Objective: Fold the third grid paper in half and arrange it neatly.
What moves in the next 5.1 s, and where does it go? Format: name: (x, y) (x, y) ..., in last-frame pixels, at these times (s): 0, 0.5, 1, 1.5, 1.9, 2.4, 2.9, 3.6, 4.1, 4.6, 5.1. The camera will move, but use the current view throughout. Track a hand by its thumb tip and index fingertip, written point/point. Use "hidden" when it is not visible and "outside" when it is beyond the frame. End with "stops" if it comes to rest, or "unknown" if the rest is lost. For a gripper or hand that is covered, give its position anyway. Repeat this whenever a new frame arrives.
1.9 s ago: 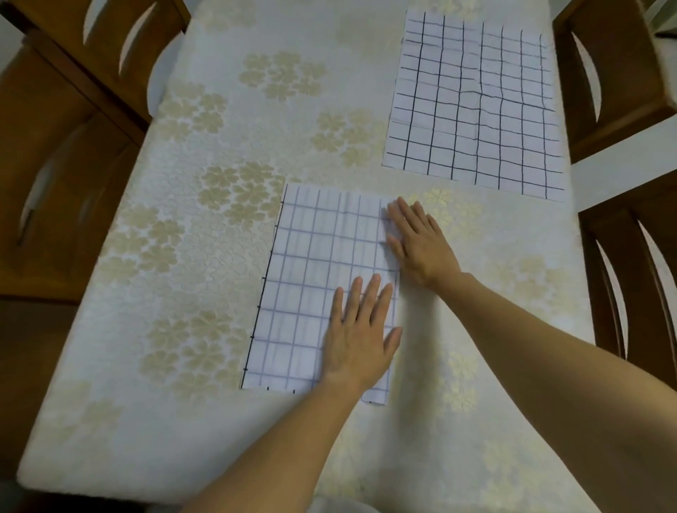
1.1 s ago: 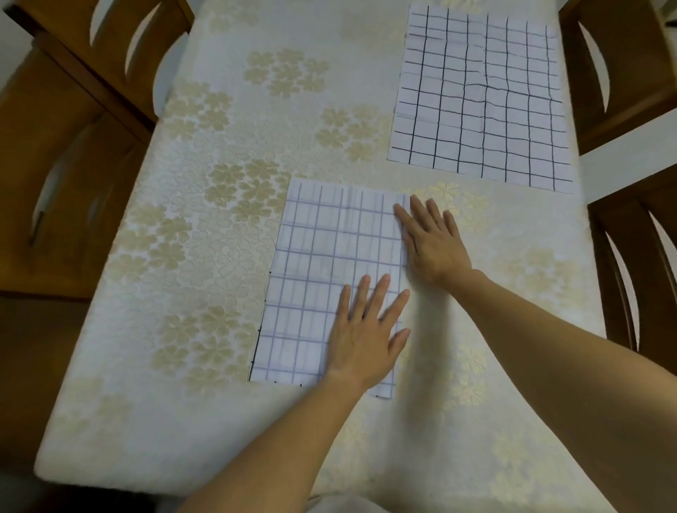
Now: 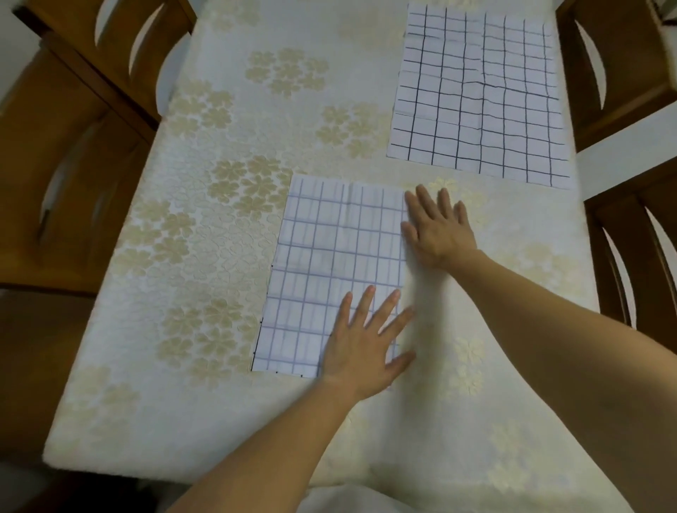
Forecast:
folded white grid paper: (332, 275) (332, 275) (332, 275) (341, 279) (398, 288) (379, 289) (369, 289) (371, 271) (371, 276) stops
left hand: (414, 352)/(408, 304) (333, 267)/(324, 235) (329, 268)/(313, 233) (329, 262)/(316, 229) (356, 269)/(346, 234) (375, 300)/(374, 264) (368, 309)/(366, 269) (353, 257)/(349, 221) (360, 288)/(351, 251) (341, 272)/(328, 232) (368, 268)/(363, 234)
right hand: (407, 220)/(413, 192) (345, 255)/(338, 229) (381, 204)/(397, 172) (402, 220)/(414, 229) (474, 277)/(470, 286) (430, 349)/(427, 348) (467, 351)/(460, 357) (396, 252)/(408, 223) (371, 289)/(385, 260) (463, 296)/(490, 283) (469, 280)/(478, 307)

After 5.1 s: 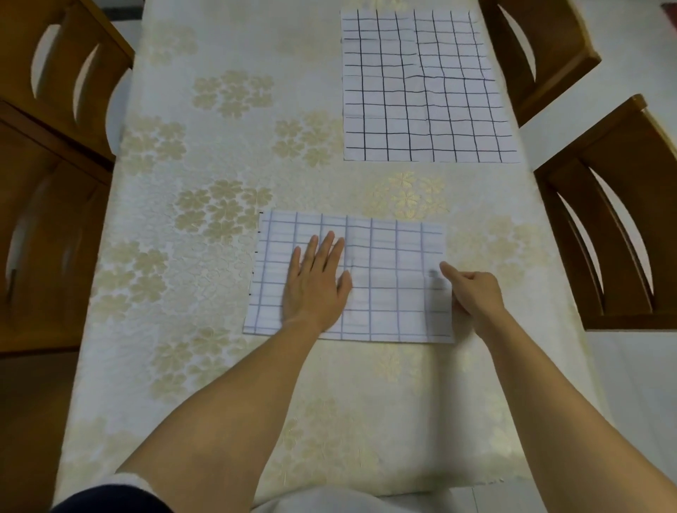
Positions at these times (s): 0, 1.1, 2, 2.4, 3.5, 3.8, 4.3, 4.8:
folded white grid paper: (351, 277) (349, 276) (285, 276) (294, 276) (300, 279) (302, 278) (331, 285) (337, 290)
left hand: (345, 271)/(334, 239) (340, 262)/(332, 231) (233, 237)/(253, 240) (288, 269)/(283, 238) (335, 269)/(344, 251) (344, 255)/(341, 252) (312, 228)/(303, 238) (325, 280)/(321, 245)
right hand: (441, 264)/(452, 288) (442, 254)/(442, 270) (310, 239)/(309, 239) (310, 302)/(328, 260) (335, 302)/(356, 294) (334, 292)/(351, 301) (393, 233)/(393, 245) (331, 272)/(334, 251)

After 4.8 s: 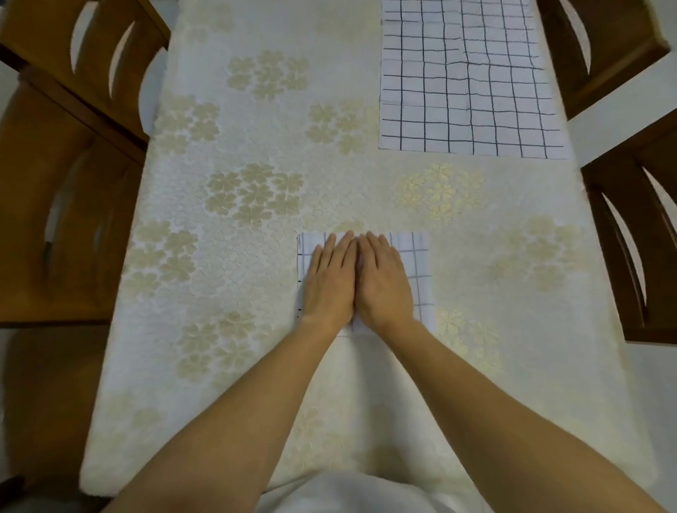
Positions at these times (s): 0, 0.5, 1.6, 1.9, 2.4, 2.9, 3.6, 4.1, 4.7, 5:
folded white grid paper: (365, 282) (364, 282) (364, 282) (364, 282) (364, 282) (364, 282) (362, 282) (344, 283) (331, 287) (327, 284)
left hand: (352, 271)/(350, 234) (342, 263)/(333, 228) (360, 262)/(350, 223) (343, 259)/(336, 224) (360, 262)/(348, 227) (326, 261)/(305, 227) (354, 273)/(350, 238) (350, 272)/(339, 232) (312, 243)/(324, 259) (320, 258)/(319, 254)
right hand: (360, 263)/(364, 242) (399, 270)/(419, 237) (370, 256)/(379, 224) (379, 263)/(396, 232) (381, 256)/(391, 224) (422, 261)/(443, 238) (415, 268)/(421, 285) (364, 252)/(364, 267) (345, 295)/(354, 264) (341, 296)/(354, 264)

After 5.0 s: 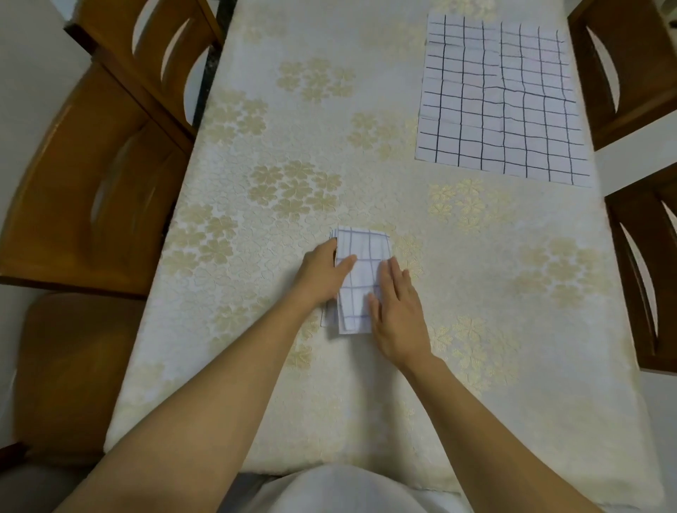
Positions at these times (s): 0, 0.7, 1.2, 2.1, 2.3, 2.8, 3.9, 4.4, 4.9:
folded white grid paper: (359, 280) (356, 279) (359, 278) (362, 280) (360, 282) (397, 279) (399, 287) stops
left hand: (356, 254)/(353, 251) (337, 249)/(334, 225) (368, 263)/(388, 240) (386, 280)/(391, 243) (385, 262)/(390, 237) (392, 247)/(378, 246) (386, 289)/(388, 252) (385, 282)/(377, 246) (394, 291)/(394, 251)
right hand: (372, 292)/(386, 264) (363, 300)/(378, 272) (358, 307)/(376, 274) (391, 280)/(392, 277) (381, 288)/(396, 286) (429, 261)/(433, 263) (387, 273)/(394, 248) (408, 278)/(419, 248) (389, 296)/(399, 261)

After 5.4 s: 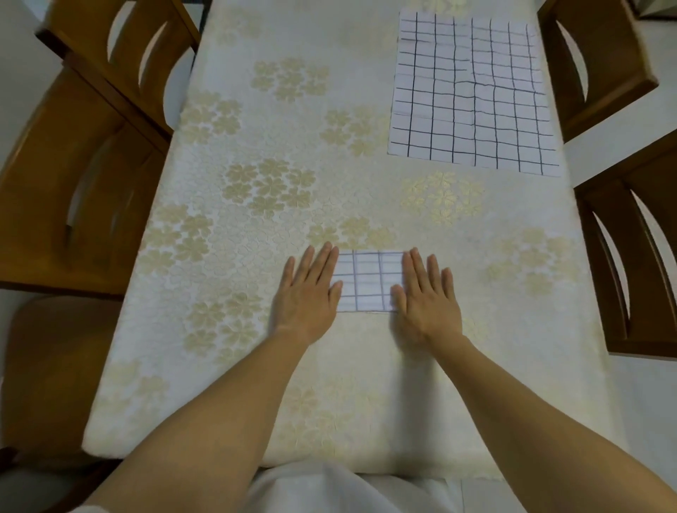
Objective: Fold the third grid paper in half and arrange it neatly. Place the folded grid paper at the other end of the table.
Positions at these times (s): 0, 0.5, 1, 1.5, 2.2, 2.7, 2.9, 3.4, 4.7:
folded white grid paper: (369, 280) (369, 280) (369, 280) (369, 280) (374, 284) (460, 292) (537, 328) outside outside
left hand: (336, 279)/(327, 245) (368, 285)/(366, 252) (335, 277)/(326, 242) (346, 279)/(347, 247) (354, 270)/(342, 253) (417, 233)/(411, 245) (483, 257)/(484, 259) outside outside
right hand: (402, 284)/(414, 254) (380, 277)/(384, 248) (397, 277)/(413, 246) (378, 285)/(393, 254) (386, 268)/(398, 254) (515, 284)/(501, 284) (611, 314)/(584, 307) outside outside

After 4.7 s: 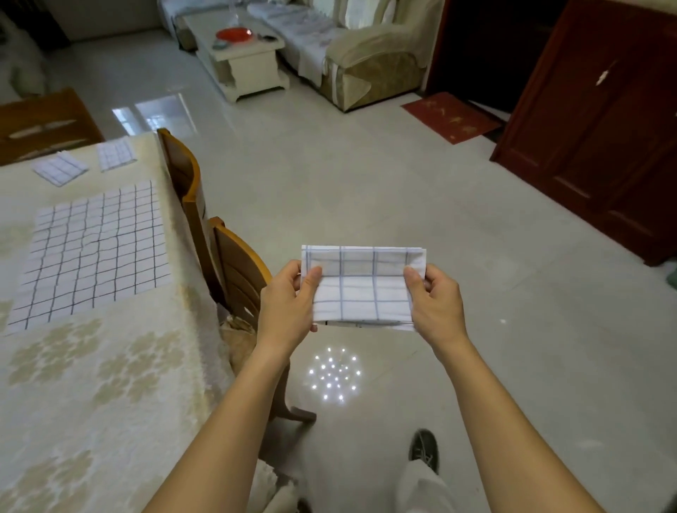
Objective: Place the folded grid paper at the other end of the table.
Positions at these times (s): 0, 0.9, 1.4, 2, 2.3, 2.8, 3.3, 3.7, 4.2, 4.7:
folded white grid paper: (363, 286) (351, 140) (286, 104) (253, 47) (228, 51) (170, 32) (122, 27) (87, 23) (16, 21) outside
left hand: (316, 268)/(313, 282) (312, 138)/(315, 145) (255, 104)/(260, 114) (235, 44)/(233, 44) (211, 50)/(208, 50) (150, 33)/(144, 33) (105, 23)/(99, 26) (70, 16)/(65, 21) outside/(2, 23) outside
right hand: (408, 268)/(406, 287) (376, 121)/(378, 133) (307, 90)/(313, 105) (260, 43)/(257, 44) (234, 47)/(231, 48) (177, 26)/(174, 25) (127, 21)/(126, 26) (86, 16)/(85, 22) (15, 14)/(12, 16) outside

